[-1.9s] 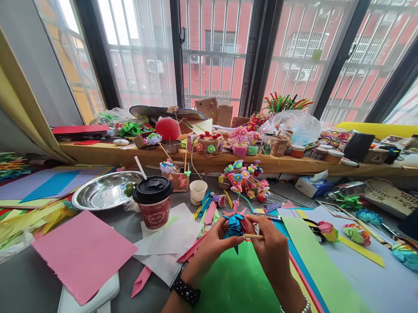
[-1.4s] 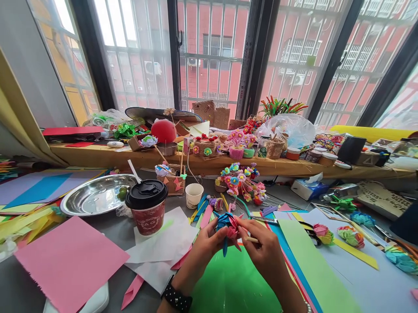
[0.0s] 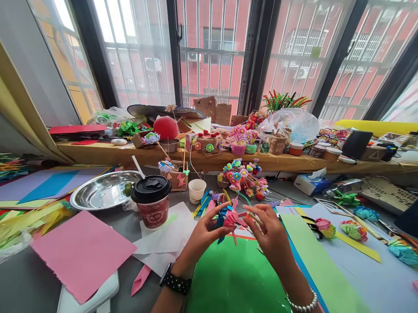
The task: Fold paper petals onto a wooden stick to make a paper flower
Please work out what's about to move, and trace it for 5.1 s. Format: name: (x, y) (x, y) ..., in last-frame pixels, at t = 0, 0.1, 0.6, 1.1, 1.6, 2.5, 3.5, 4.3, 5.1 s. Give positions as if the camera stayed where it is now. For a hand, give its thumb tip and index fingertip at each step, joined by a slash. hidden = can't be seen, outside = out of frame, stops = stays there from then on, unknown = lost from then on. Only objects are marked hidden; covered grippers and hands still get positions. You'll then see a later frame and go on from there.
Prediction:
blue and pink paper flower: (227, 219) (228, 217) (231, 210) (219, 208) (227, 214) (233, 216) (230, 223) (234, 233) (232, 229)
thin wooden stick: (264, 229) (264, 230) (267, 231) (248, 238) (263, 230) (267, 233) (270, 234) (269, 246) (272, 240)
left hand: (233, 228)/(229, 203) (231, 226)/(227, 202) (226, 221)/(217, 195) (220, 212)/(209, 194) (225, 215)/(211, 196) (226, 216)/(220, 200) (233, 224)/(234, 228) (235, 234)/(236, 233) (233, 232)/(235, 234)
right hand: (248, 220)/(244, 210) (248, 221)/(244, 220) (249, 220)/(249, 226) (233, 232)/(230, 233) (244, 225)/(238, 224) (243, 223)/(239, 223) (239, 228)/(234, 229) (237, 228)/(237, 237) (235, 229)/(236, 236)

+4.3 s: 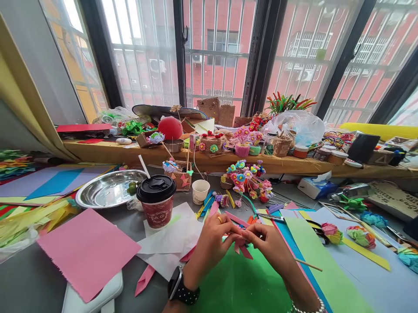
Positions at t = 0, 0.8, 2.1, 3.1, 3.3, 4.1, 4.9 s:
blue and pink paper flower: (238, 235) (237, 230) (234, 227) (232, 220) stops
thin wooden stick: (274, 250) (277, 243) (266, 242) (262, 231) stops
left hand: (240, 235)/(240, 235) (238, 234)/(239, 236) (235, 230)/(238, 232) (225, 216)/(227, 220) (225, 218)/(229, 220) stops

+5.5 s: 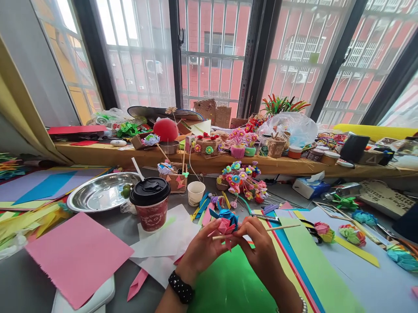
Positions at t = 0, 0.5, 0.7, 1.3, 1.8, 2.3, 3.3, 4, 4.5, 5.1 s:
blue and pink paper flower: (227, 223) (223, 220) (226, 225) (227, 229) (225, 224) (232, 210) (232, 233) (235, 232) stops
thin wooden stick: (257, 231) (260, 233) (260, 235) (260, 233) (264, 236) (269, 232) (254, 241) (259, 239) stops
left hand: (221, 221)/(226, 224) (218, 220)/(223, 220) (217, 221)/(222, 208) (217, 227)/(225, 211) (215, 223)/(222, 217) (235, 228)/(234, 218) (229, 224)/(231, 222) (232, 227)/(234, 227) (230, 226)/(232, 227) (234, 228)/(234, 229)
right hand: (238, 232)/(237, 240) (234, 238)/(239, 231) (238, 234)/(240, 229) (238, 235)/(241, 224) (246, 229)/(243, 231) (248, 222)/(248, 227) (234, 235)/(229, 235) (243, 229)/(238, 228) stops

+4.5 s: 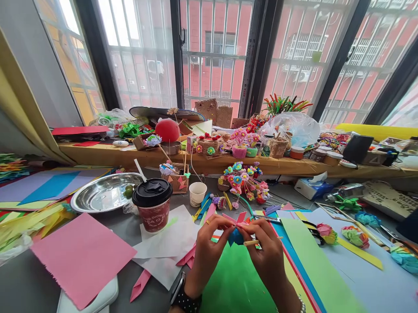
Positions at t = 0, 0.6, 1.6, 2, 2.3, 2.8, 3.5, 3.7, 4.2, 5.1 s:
blue and pink paper flower: (236, 233) (238, 236) (241, 259) (237, 260) (236, 268) (239, 278) (237, 268) (237, 265) stops
left hand: (232, 228)/(234, 229) (236, 230)/(236, 230) (238, 239)/(237, 241) (238, 239)/(238, 240) (240, 247)/(237, 247) (242, 255)/(239, 254) (241, 249)/(236, 246) (239, 248)/(236, 245) (237, 244)/(234, 243) (237, 241)/(232, 243)
right hand: (244, 231)/(240, 230) (244, 231)/(239, 232) (242, 239)/(239, 237) (239, 238)/(240, 239) (236, 247)/(243, 248) (240, 256)/(244, 255) (242, 250)/(242, 249) (241, 248)/(241, 248) (242, 247)/(241, 245) (241, 246)/(239, 246)

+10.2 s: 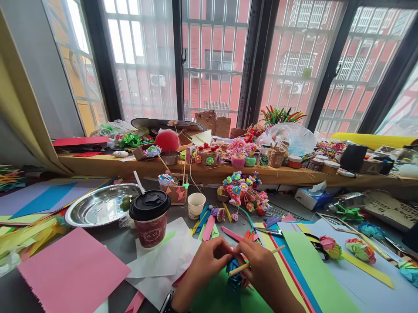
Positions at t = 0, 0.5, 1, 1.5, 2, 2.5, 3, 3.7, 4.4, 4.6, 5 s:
blue and pink paper flower: (236, 271) (234, 269) (235, 268) (233, 265) (237, 266) (235, 251) stops
thin wooden stick: (257, 261) (256, 260) (257, 259) (255, 257) (261, 257) (266, 252) stops
left hand: (232, 258)/(232, 256) (235, 254)/(231, 256) (232, 251)/(232, 254) (232, 251)/(233, 253) (236, 248)/(235, 248) (242, 260)/(239, 249) (241, 263)/(240, 255) (241, 258)/(239, 253) stops
right hand: (239, 253)/(236, 259) (238, 249)/(236, 258) (238, 249)/(236, 256) (240, 249)/(235, 254) (242, 248)/(235, 248) (247, 240)/(243, 237) (246, 245)/(239, 241) (246, 243)/(239, 241) stops

